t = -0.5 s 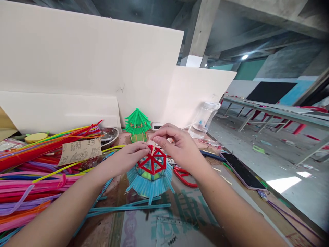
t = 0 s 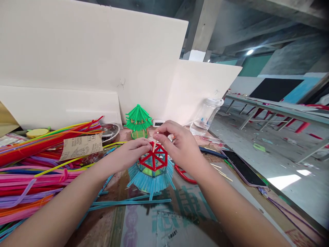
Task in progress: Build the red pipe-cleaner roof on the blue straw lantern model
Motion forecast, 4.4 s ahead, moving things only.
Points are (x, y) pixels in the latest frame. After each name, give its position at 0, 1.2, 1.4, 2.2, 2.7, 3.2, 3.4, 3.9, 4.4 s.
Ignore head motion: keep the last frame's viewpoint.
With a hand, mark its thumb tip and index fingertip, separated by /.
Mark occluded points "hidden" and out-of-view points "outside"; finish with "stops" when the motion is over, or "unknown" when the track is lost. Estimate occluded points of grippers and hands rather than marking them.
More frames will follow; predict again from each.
right hand: (154, 134)/(156, 138) (161, 128)/(156, 127) (157, 132)/(153, 134) (153, 135)/(156, 142) (154, 136)/(156, 142) (166, 130)/(154, 131) (167, 130)/(154, 129) stops

